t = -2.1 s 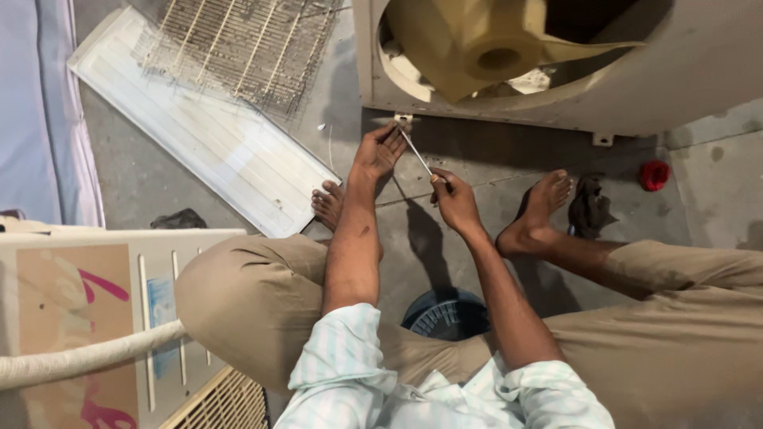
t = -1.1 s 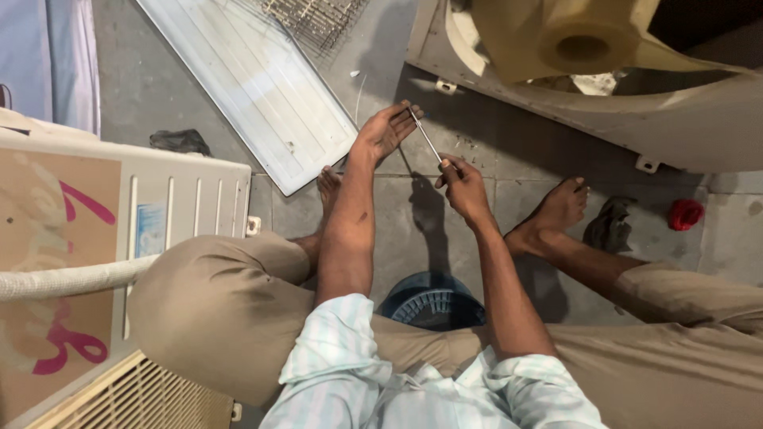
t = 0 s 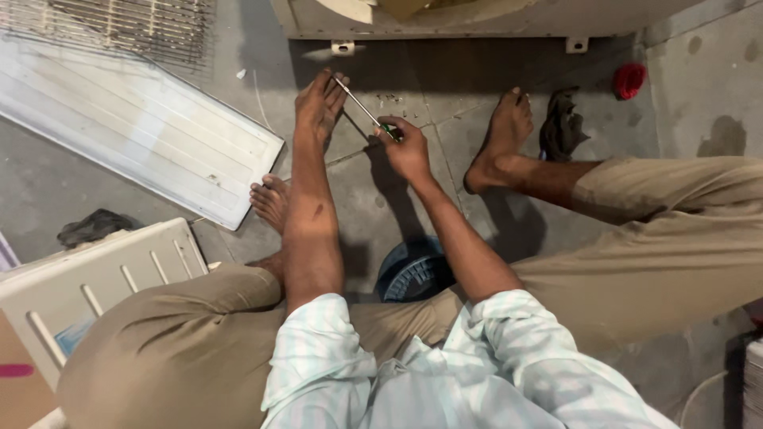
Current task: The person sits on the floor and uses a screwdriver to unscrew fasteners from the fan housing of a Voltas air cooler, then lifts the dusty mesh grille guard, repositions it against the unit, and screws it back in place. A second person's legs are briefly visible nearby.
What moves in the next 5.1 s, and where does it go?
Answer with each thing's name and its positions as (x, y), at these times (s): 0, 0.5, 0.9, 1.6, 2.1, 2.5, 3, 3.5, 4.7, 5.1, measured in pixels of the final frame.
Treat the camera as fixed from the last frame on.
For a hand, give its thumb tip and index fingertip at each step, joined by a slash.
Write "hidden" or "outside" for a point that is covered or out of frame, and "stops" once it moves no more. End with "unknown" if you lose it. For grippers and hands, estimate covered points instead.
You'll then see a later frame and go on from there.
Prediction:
green-handled screwdriver: (371, 114) (374, 106) (377, 101) (396, 105) (389, 96) (391, 89) (373, 85) (370, 95) (337, 106) (328, 109)
left hand: (327, 63)/(334, 61) (334, 49)/(342, 48) (339, 41)/(350, 36) (403, 57)/(401, 31) (536, 215)/(544, 207) (567, 308)/(640, 290) (596, 328)/(682, 282) (561, 332)/(633, 315) (316, 36)/(322, 27) (301, 34)/(310, 31)
right hand: (375, 126)/(377, 114) (384, 127)/(387, 110) (388, 126)/(391, 109) (395, 111)/(393, 103) (402, 108)/(400, 102) (406, 101)/(404, 95) (384, 93)/(384, 84) (382, 104)/(383, 93) (333, 103)/(330, 97) (329, 110)/(324, 104)

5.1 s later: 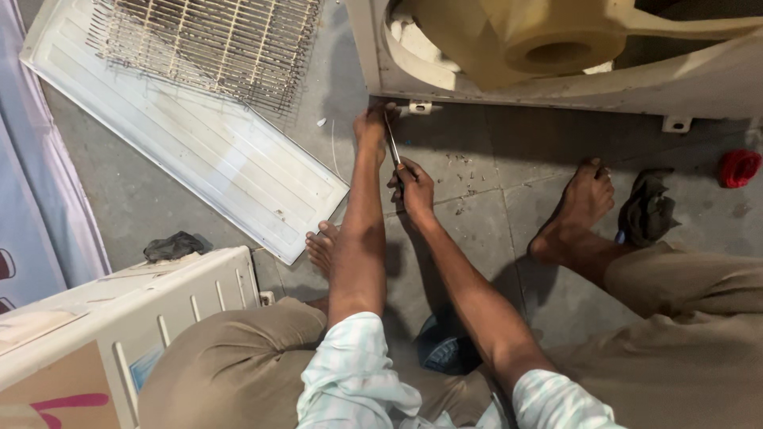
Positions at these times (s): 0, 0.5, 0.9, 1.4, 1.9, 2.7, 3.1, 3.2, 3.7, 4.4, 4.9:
green-handled screwdriver: (396, 155) (415, 170) (433, 178) (436, 175) (427, 171) (410, 161) (402, 154) (399, 156) (395, 158) stops
left hand: (383, 87)/(392, 84) (393, 89)/(381, 84) (410, 101)/(412, 102) (421, 113)/(425, 108) (411, 112)/(420, 103) (403, 89)/(410, 88) (394, 85)/(403, 81) (392, 85)/(402, 81) (390, 85)/(402, 82) (391, 85)/(400, 93) (391, 85)/(399, 82)
right hand: (397, 157)/(393, 150) (414, 171)/(412, 162) (433, 181)/(435, 171) (434, 181)/(437, 171) (429, 177)/(431, 166) (409, 169)/(410, 158) (397, 159)/(401, 145) (395, 160)/(399, 145) (392, 161)/(396, 147) (393, 162)/(390, 162) (389, 164)/(385, 166)

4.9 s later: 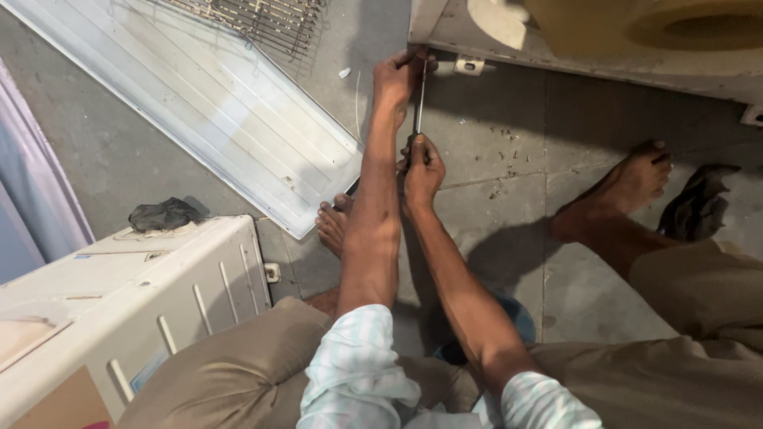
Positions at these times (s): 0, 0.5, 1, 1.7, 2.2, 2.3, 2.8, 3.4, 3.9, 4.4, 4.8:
left hand: (437, 23)/(446, 20) (435, 21)/(447, 6) (438, 18)/(448, 5) (441, 14)/outside (441, 9)/outside (440, 10)/outside (439, 13)/outside outside stops
right hand: (418, 123)/(411, 124) (415, 121)/(415, 126) (421, 117)/(411, 130) (426, 110)/(401, 123) (424, 109)/(401, 126) (426, 111)/(408, 125) (430, 112)/(401, 121) (408, 115)/(400, 114) (411, 114)/(401, 114) (414, 114)/(421, 110) (428, 112)/(413, 127)

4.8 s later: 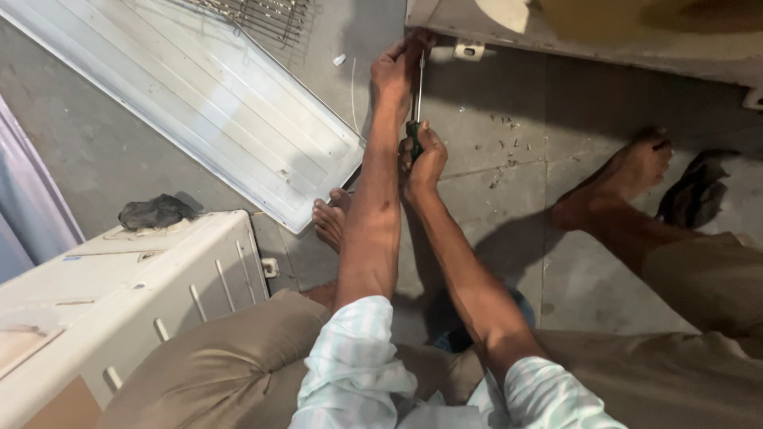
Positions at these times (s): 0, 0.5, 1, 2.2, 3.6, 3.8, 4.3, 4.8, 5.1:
left hand: outside outside outside outside (426, 5)/outside (427, 6)/outside (428, 9)/outside stops
right hand: (425, 99)/(410, 115) (425, 98)/(399, 113) (429, 92)/(402, 111) (418, 99)/(405, 116) (423, 92)/(405, 104) (416, 86)/(405, 97) (416, 89)/(413, 84) (429, 90)/(416, 93) (421, 96)/(407, 106)

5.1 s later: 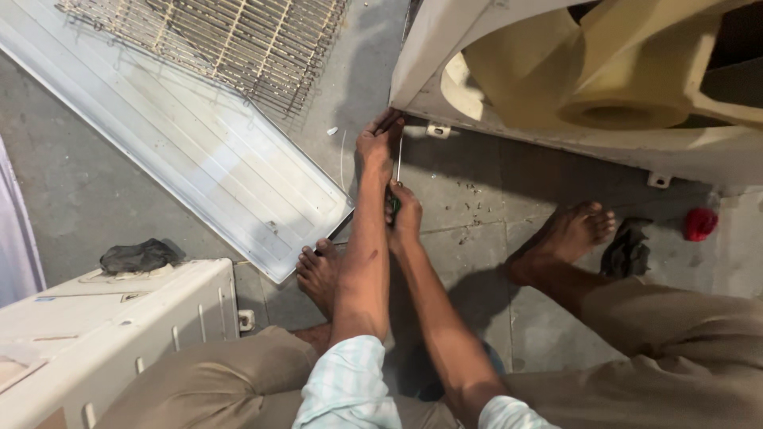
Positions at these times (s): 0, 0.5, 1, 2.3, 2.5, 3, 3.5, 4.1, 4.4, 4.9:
left hand: (406, 105)/(397, 85) (408, 99)/(398, 78) (404, 103)/(401, 87) (409, 110)/(410, 97) stops

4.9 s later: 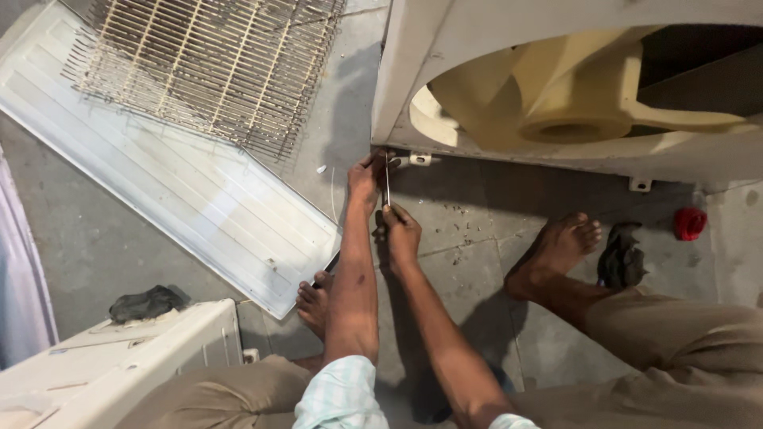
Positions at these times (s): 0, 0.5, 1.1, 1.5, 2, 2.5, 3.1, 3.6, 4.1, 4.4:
green-handled screwdriver: (389, 200) (384, 204) (380, 206) (380, 204) (380, 204) (413, 198) (589, 246) (518, 362) (526, 296) (519, 323)
left hand: (385, 140)/(391, 135) (385, 143)/(388, 134) (383, 144)/(385, 138) (369, 136)/(371, 108) (361, 154)/(369, 124) (388, 155)/(383, 150) (485, 211)/(472, 186) (459, 213)/(459, 201) (452, 227)/(448, 220) (448, 233)/(453, 222)
right hand: (386, 197)/(380, 194) (390, 198)/(382, 203) (387, 195)/(375, 212) (378, 209)/(380, 195) (388, 201)/(372, 194) (417, 188)/(410, 199) (600, 274)/(595, 245) (559, 404)/(542, 356) (553, 326)/(539, 300) (549, 347)/(523, 310)

